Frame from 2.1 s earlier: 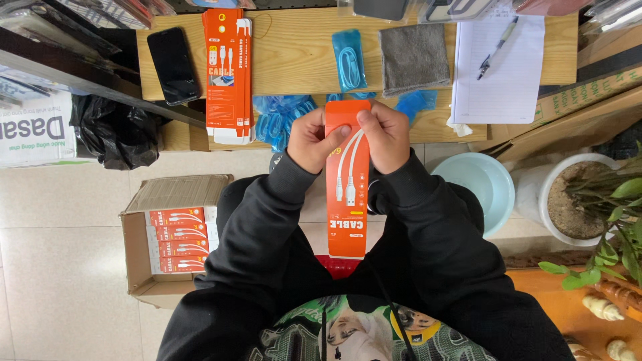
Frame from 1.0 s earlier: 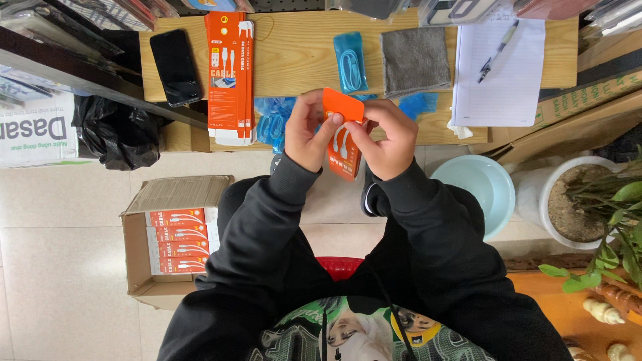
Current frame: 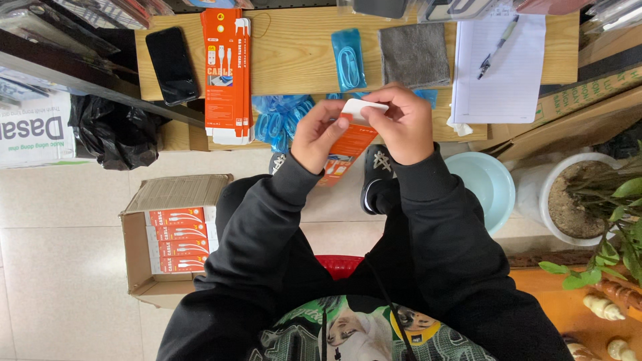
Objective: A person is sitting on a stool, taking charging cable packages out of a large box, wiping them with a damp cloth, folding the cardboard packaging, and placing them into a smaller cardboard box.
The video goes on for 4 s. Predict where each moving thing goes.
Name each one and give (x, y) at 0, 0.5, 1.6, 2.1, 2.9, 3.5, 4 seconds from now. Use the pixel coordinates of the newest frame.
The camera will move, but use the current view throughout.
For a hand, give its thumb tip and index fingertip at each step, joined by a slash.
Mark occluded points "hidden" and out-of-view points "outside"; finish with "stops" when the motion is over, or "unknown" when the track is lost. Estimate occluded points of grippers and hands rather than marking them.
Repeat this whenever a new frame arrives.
orange cable packaging box: (347, 143) (334, 167) (338, 171) (341, 163) (337, 155) (341, 156) (338, 169)
left hand: (349, 122)/(353, 106) (337, 116)/(336, 117) (335, 112)/(335, 111) (339, 111)/(339, 109) (341, 111)/(341, 107) (358, 127)/(346, 106) (348, 125)/(336, 108)
right hand: (362, 107)/(365, 99) (345, 117)/(343, 114) (345, 114)/(343, 113) (347, 114)/(345, 110) (344, 115)/(344, 107) (351, 108)/(352, 103) (347, 127)/(347, 111)

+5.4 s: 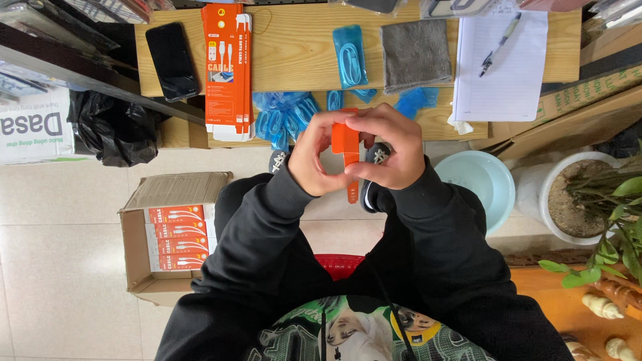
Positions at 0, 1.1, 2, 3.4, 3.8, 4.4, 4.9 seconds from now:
orange cable packaging box: (349, 152) (345, 142) (334, 122) (338, 118) (336, 117) (352, 105) (360, 99)
left hand: (366, 176)/(353, 114) (364, 159)/(349, 101) (360, 134)/(338, 90) (360, 124)/(342, 95) (361, 125)/(343, 100) (335, 110)/(331, 121) (358, 142)/(347, 136)
right hand: (342, 169)/(347, 121) (348, 149)/(348, 109) (360, 116)/(364, 104) (350, 115)/(349, 104) (350, 117)/(349, 108) (374, 95)/(376, 84) (379, 89)/(381, 79)

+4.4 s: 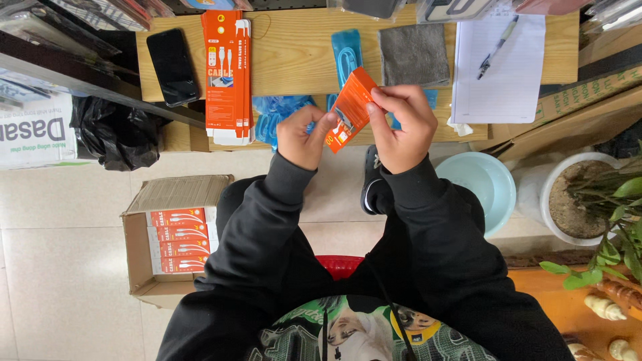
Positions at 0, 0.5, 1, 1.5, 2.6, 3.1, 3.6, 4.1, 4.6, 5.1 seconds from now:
orange cable packaging box: (350, 110) (358, 103) (348, 132) (352, 147) (346, 122) (339, 122) (346, 117) (340, 165) stops
left hand: (333, 115)/(330, 126) (356, 146)/(345, 140) (361, 139)/(341, 96) (363, 171)/(351, 119) (352, 134)/(352, 113) (353, 133)/(351, 116) (345, 127)/(339, 104) (340, 129)/(335, 109) (336, 121)/(339, 114) (341, 121)/(341, 115)
right hand: (371, 100)/(372, 90) (376, 94)/(378, 84) (344, 127)/(351, 109) (374, 134)/(361, 132) (341, 135)/(357, 91) (367, 113)/(363, 91) (370, 106)/(359, 91) (349, 123)/(350, 105) (344, 121)/(343, 112) (344, 122)/(343, 115)

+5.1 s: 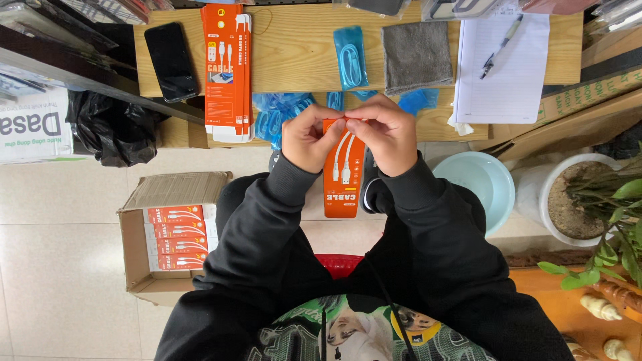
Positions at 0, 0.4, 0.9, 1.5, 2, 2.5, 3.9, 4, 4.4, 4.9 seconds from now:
orange cable packaging box: (343, 166) (339, 172) (342, 133) (347, 129) (354, 127) (353, 131) (362, 131) (365, 132) (349, 120) (343, 149)
left hand: (344, 118)/(344, 112) (331, 120)/(337, 114) (343, 136)/(344, 109) (355, 147)/(349, 101) (366, 162)/(353, 112) (372, 157)/(363, 121) (377, 159)/(366, 118) (378, 162)/(364, 117) (352, 132)/(349, 107) (344, 124)/(343, 109)
right hand: (347, 119)/(346, 112) (361, 123)/(356, 115) (369, 117)/(366, 107) (355, 142)/(347, 124) (367, 132)/(358, 114) (365, 124)/(364, 103) (369, 120)/(370, 106) (373, 114)/(375, 109) (366, 111)/(369, 98) (352, 120)/(351, 108)

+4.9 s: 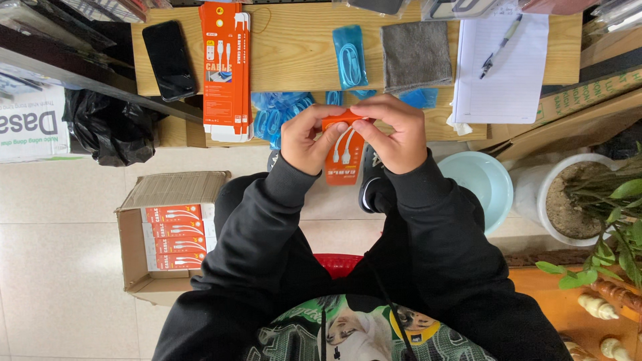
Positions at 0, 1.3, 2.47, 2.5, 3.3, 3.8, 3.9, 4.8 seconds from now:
orange cable packaging box: (343, 148) (347, 164) (338, 158) (338, 160) (341, 153) (343, 157) stops
left hand: (344, 123)/(343, 108) (327, 116)/(343, 109) (346, 118)/(344, 101) (346, 119)/(344, 103) (331, 114)/(333, 104) (342, 116)/(344, 111) (342, 116)/(344, 111) (335, 116)/(334, 110)
right hand: (352, 119)/(351, 108) (366, 115)/(356, 108) (354, 116)/(349, 104) (354, 116)/(349, 106) (364, 115)/(355, 101) (350, 116)/(347, 109) (349, 116)/(348, 108) (357, 118)/(356, 107)

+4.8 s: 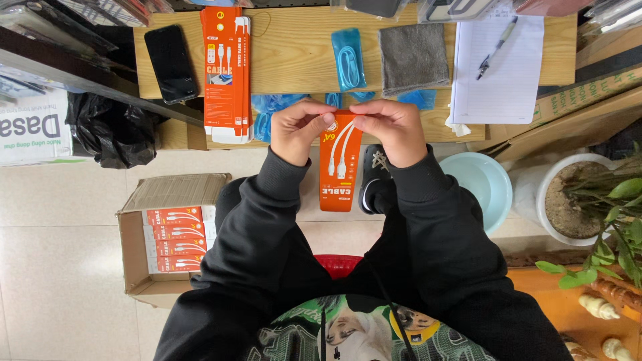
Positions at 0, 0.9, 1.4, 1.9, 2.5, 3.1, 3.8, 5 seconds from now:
orange cable packaging box: (340, 160) (337, 113) (344, 130) (340, 125) (345, 129) (302, 87) (374, 107) (347, 125)
left hand: (333, 117)/(332, 111) (354, 124)/(331, 83) (360, 155)/(344, 100) (357, 153)/(340, 93) (356, 160)/(343, 92) (227, 82)/(223, 68) (343, 112)/(328, 80) (336, 108)/(330, 77)
right hand: (356, 119)/(354, 109) (342, 120)/(352, 100) (338, 153)/(340, 103) (335, 144)/(334, 129) (340, 161)/(351, 82) (367, 113)/(381, 64) (378, 97)/(393, 75) (349, 115)/(367, 90)

